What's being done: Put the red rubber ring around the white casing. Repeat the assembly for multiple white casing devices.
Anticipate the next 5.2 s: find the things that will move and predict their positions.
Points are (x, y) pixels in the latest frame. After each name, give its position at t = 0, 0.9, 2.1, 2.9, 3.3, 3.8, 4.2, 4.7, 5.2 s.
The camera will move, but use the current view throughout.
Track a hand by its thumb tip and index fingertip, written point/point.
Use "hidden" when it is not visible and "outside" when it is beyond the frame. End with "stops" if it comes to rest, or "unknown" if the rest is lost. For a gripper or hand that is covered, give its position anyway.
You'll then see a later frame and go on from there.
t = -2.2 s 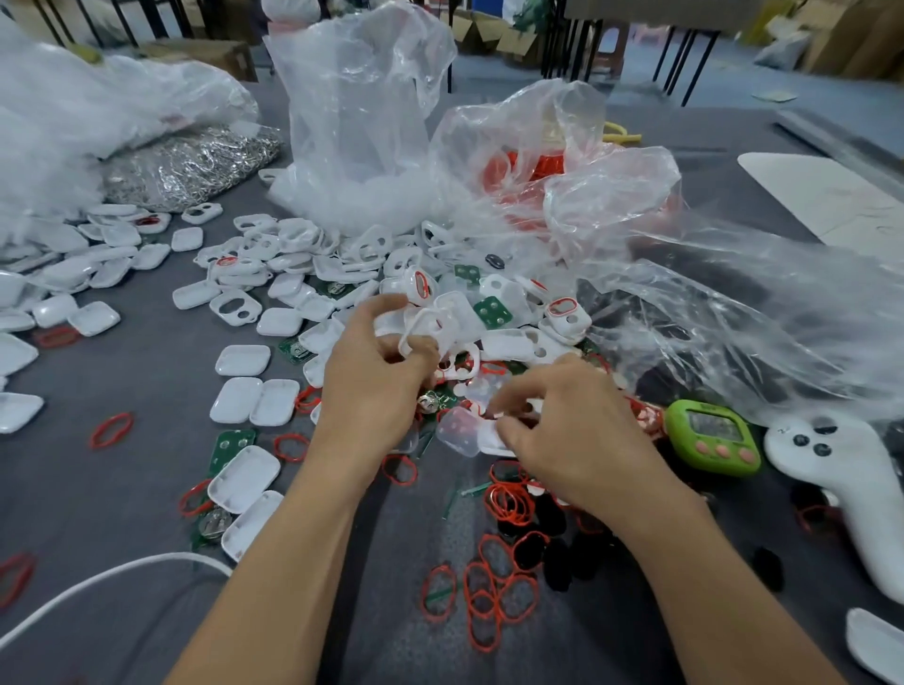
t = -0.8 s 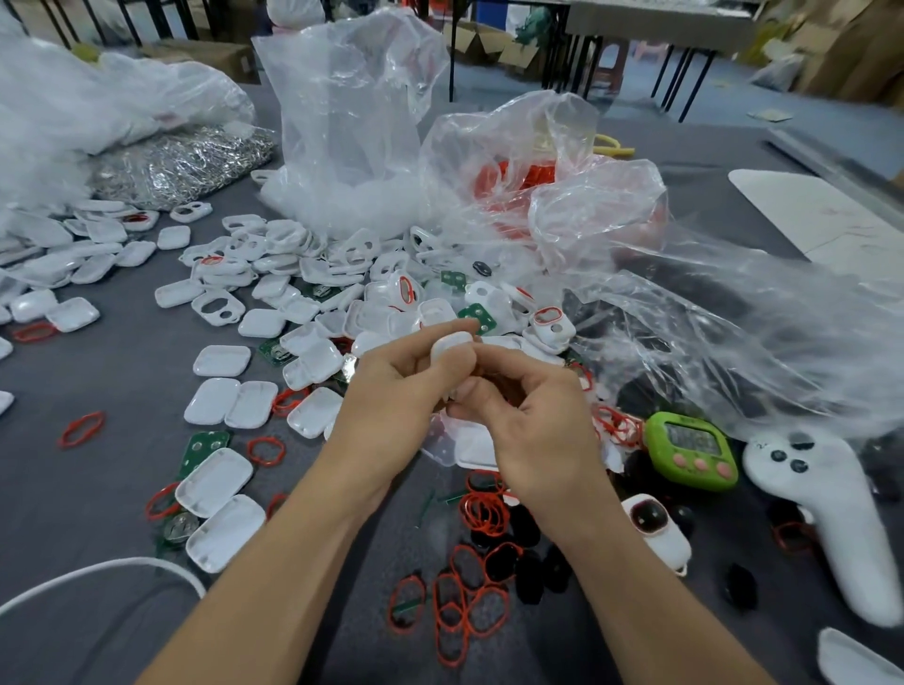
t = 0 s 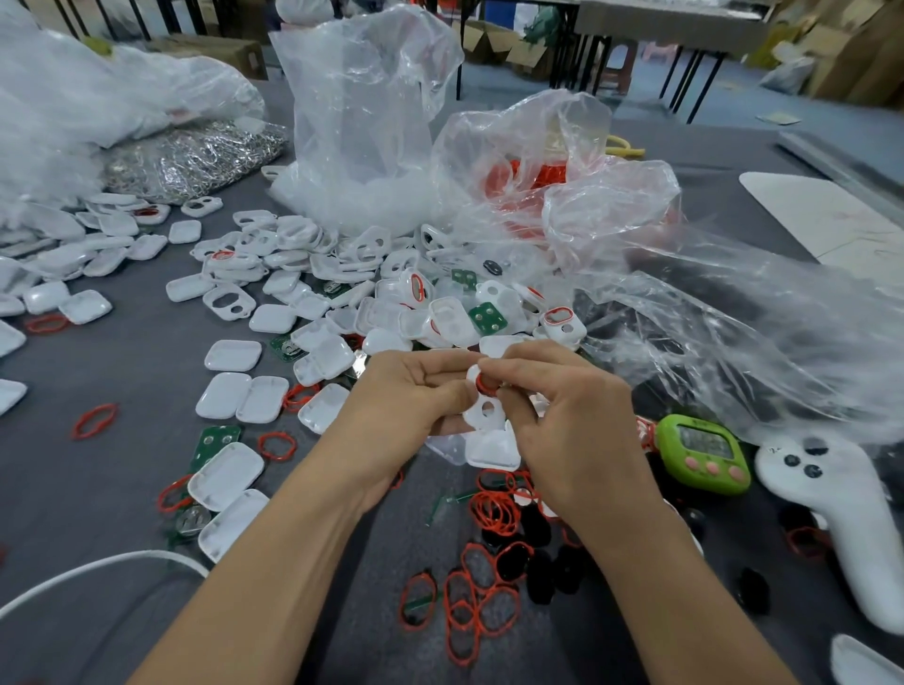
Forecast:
white casing front shell: (483, 398) (488, 444) (411, 348) (432, 345) (452, 360) (451, 363) (482, 380) (506, 379) (500, 379)
red rubber ring: (484, 383) (493, 420) hidden (432, 333) (453, 347) (451, 348) (482, 369) (510, 363) hidden
left hand: (471, 395)/(491, 364) (503, 438)/(512, 406) (410, 331)/(414, 334) (448, 359)/(450, 344) (469, 376)/(468, 360) (461, 379)/(466, 361) (489, 395)/(508, 360) (495, 374)/(535, 360) (507, 402)/(533, 375)
right hand: (505, 387)/(481, 363) (488, 461)/(489, 372) (582, 360)/(564, 353) (585, 347)/(597, 323) (539, 552)/(523, 514) (508, 401)/(513, 401) (518, 377)/(515, 355) (522, 357)/(526, 359) (518, 346)/(518, 375)

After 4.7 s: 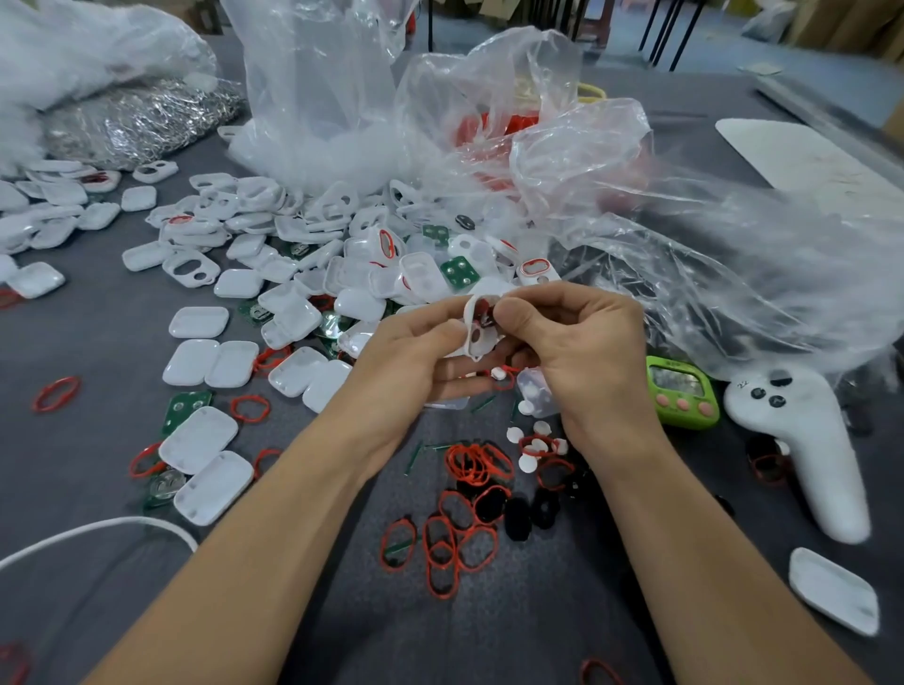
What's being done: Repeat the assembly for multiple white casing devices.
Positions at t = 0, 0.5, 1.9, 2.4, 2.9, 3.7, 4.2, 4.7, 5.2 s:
white casing front shell: (479, 328) (472, 328) (465, 338) (462, 323) (470, 335) (460, 318) (493, 332) (466, 337) (410, 310)
red rubber ring: (482, 311) hidden hidden hidden hidden hidden (499, 320) hidden hidden
black oval lens: (486, 315) (479, 329) (469, 336) (462, 317) (469, 325) (464, 314) (499, 320) (467, 331) (410, 296)
left hand: (468, 324)/(506, 306) (480, 349)/(506, 322) (466, 346)/(505, 336) (462, 325)/(491, 321) (461, 326)/(467, 325) (466, 313)/(471, 294) (521, 354)/(485, 255) (468, 321)/(494, 320) (410, 296)/(436, 302)
right hand: (493, 305)/(498, 306) (489, 293)/(491, 323) (484, 330)/(477, 333) (476, 315)/(477, 313) (482, 330)/(476, 316) (472, 316)/(462, 316) (473, 329)/(459, 314) (481, 330)/(469, 335) (555, 277)/(542, 275)

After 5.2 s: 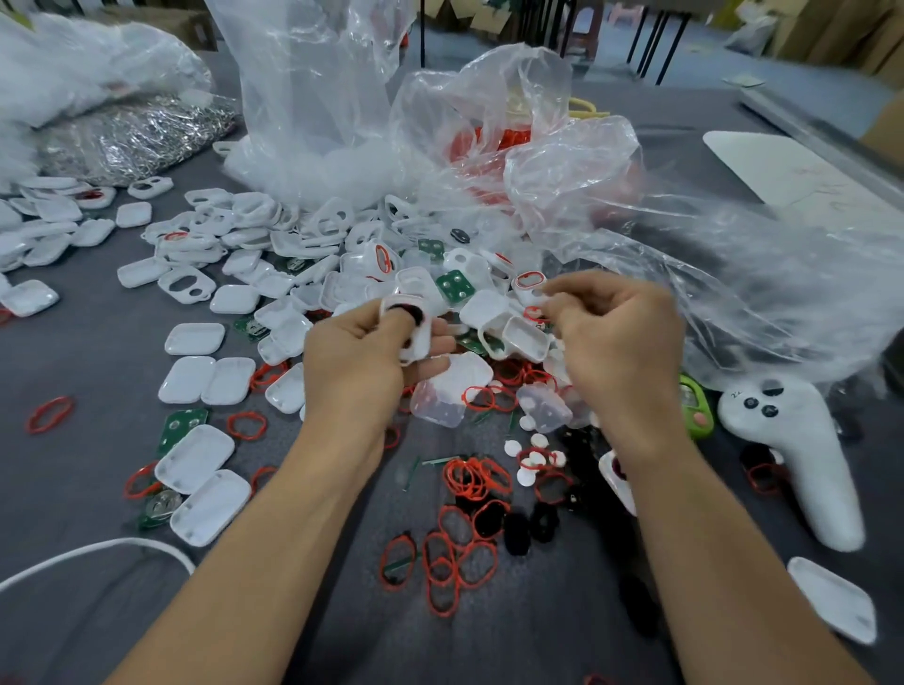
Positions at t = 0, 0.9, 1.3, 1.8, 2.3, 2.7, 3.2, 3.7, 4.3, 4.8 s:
white casing front shell: (407, 326) (396, 337) (395, 337) (395, 340) (403, 344) (404, 344) (404, 344) (404, 342) (451, 340) (445, 345)
black oval lens: (407, 312) (399, 321) (393, 324) (393, 327) (402, 330) (404, 330) (403, 330) (403, 330) (447, 328) (442, 334)
empty clear plastic bag: (746, 290) (741, 279) (724, 282) stops
left hand: (407, 312)/(433, 318) (396, 332)/(409, 314) (388, 300)/(425, 304) (390, 301)/(422, 309) (410, 309)/(432, 314) (416, 310)/(434, 314) (416, 319)/(433, 313) (416, 317)/(432, 313) (437, 303)/(476, 301) (446, 327)/(465, 314)
right hand: (550, 291)/(537, 290) (497, 251)/(498, 232) (493, 264)/(501, 256) (512, 377)/(491, 383) (499, 381)/(483, 378) (488, 395)/(483, 394) (522, 369)/(487, 363) (498, 402)/(475, 409) (460, 347)/(457, 339) (449, 347)/(445, 342)

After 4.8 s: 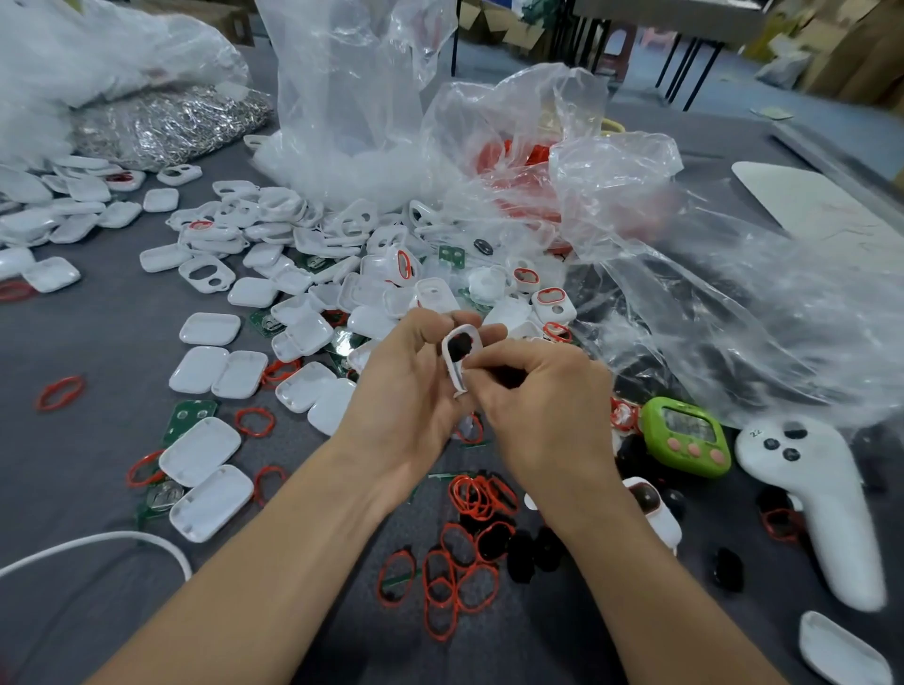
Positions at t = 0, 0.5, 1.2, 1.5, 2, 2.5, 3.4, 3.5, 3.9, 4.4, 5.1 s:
white casing front shell: (462, 357) (466, 362) (473, 358) (471, 360) (477, 360) (479, 358) (491, 364) (490, 365) (481, 363) (480, 360) (493, 352)
black oval lens: (460, 346) (458, 351) (465, 356) (468, 358) (473, 360) (472, 357) (484, 353) (484, 355) (478, 354) (478, 354) (491, 340)
small white round button: hidden hidden (485, 359) hidden hidden hidden (499, 375) (497, 377) hidden hidden hidden
left hand: (465, 340)/(484, 327) (468, 397)/(477, 331) (480, 397)/(476, 339) (483, 402)/(481, 344) (495, 404)/(488, 342) (494, 402)/(490, 336) (487, 406)/(503, 337) (489, 406)/(503, 335) (481, 379)/(503, 351) (482, 365)/(516, 338) (484, 379)/(507, 323)
right hand: (464, 360)/(461, 355) (493, 352)/(489, 334) (492, 356)/(485, 347) (490, 360)/(480, 345) (486, 349)/(486, 346) (486, 347)/(493, 347) (507, 338)/(509, 340) (498, 352)/(506, 348) (492, 352)/(493, 349) (488, 371)/(488, 361) (498, 363)/(505, 349)

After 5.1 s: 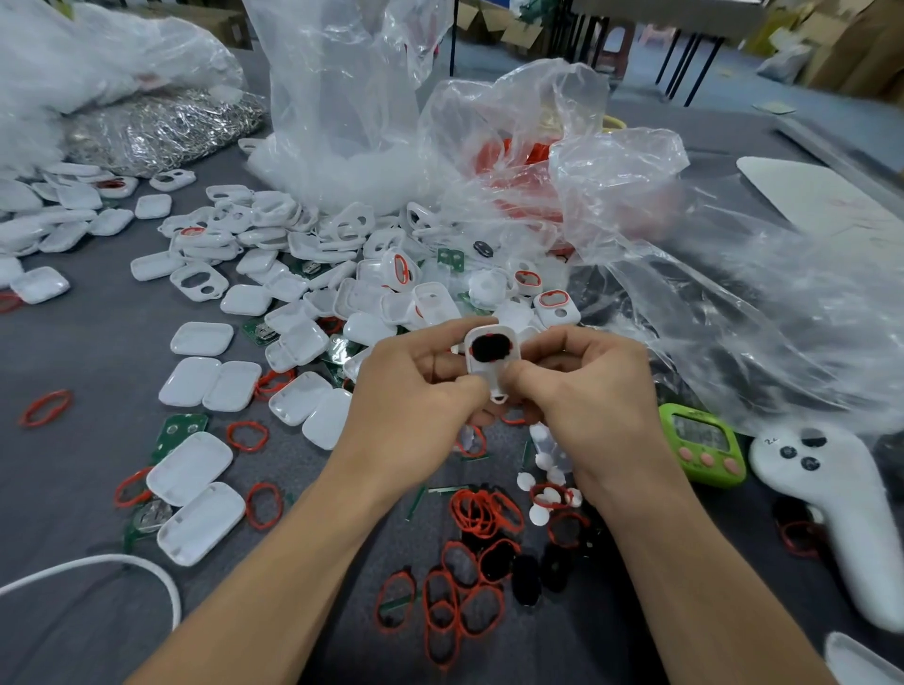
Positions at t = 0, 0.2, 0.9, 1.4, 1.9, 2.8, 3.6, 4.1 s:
white casing front shell: (492, 360) (487, 359) (471, 357) (430, 339) (442, 345) (478, 383) (467, 387) (462, 375)
black oval lens: (490, 347) (487, 348) (471, 343) (428, 327) (439, 333) (473, 359) (470, 369) (467, 361)
small white round button: hidden hidden (466, 371) (435, 352) (444, 359) hidden hidden hidden
empty clear plastic bag: (760, 318) (760, 318) (760, 318) (768, 311) (792, 313) (777, 319) stops
left hand: (483, 388)/(506, 329) (483, 362)/(502, 330) (464, 332)/(497, 322) (416, 316)/(448, 310) (428, 321)/(460, 319) (467, 353)/(500, 354) (463, 398)/(487, 361) (465, 371)/(478, 350)
right hand: (498, 371)/(505, 356) (489, 359)/(503, 360) (468, 377)/(479, 371) (496, 286)/(487, 261) (526, 260)/(522, 261) (476, 352)/(484, 355) (472, 349)/(481, 355) (496, 336)/(496, 338)

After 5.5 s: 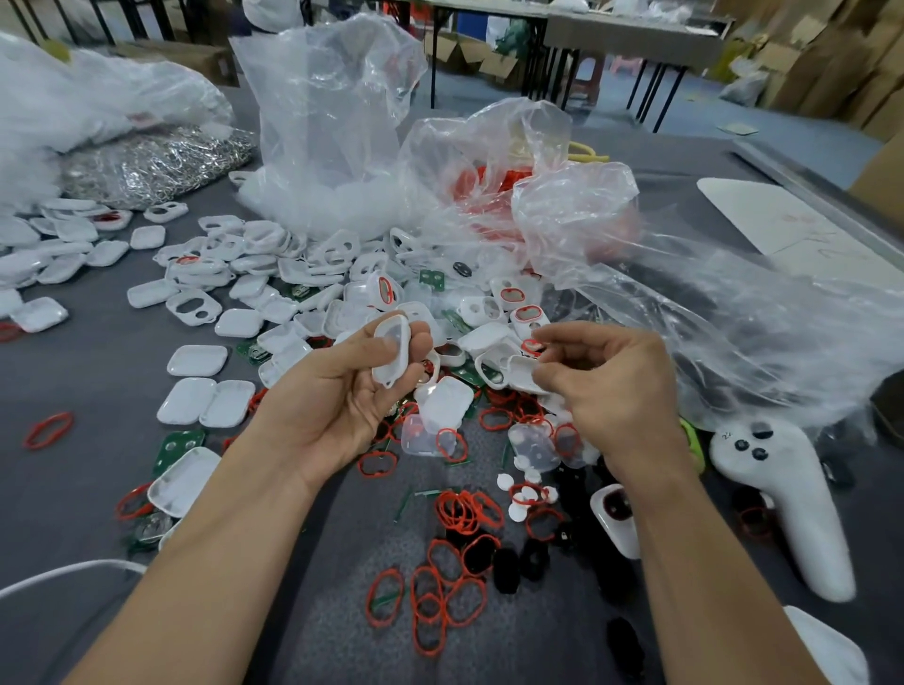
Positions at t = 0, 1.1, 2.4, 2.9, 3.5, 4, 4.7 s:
white casing front shell: (390, 349) (407, 367) (385, 327) (389, 331) (397, 337) (349, 316) (308, 304)
black oval lens: hidden (412, 355) (387, 318) (392, 321) (401, 328) (351, 306) (309, 295)
translucent plastic insert: (390, 347) (409, 364) (385, 324) (390, 328) (398, 334) (350, 313) (309, 301)
green circuit board: hidden hidden hidden hidden hidden (522, 353) (423, 421)
white casing back cover: (446, 404) (446, 404) (446, 404) (478, 403) (453, 433) (453, 433) hidden
empty clear plastic bag: (737, 328) (755, 329) (716, 325) stops
left hand: (397, 347)/(411, 320) (387, 342)/(429, 335) (368, 303)/(409, 293) (375, 307)/(412, 295) (387, 313)/(421, 301) (338, 296)/(369, 278) (296, 286)/(324, 269)
right hand: (529, 375)/(530, 340) (519, 345)/(568, 276) (496, 367)/(479, 374) (497, 376)/(472, 370) (514, 379)/(496, 358) (498, 397)/(495, 375) (418, 427)/(414, 437)

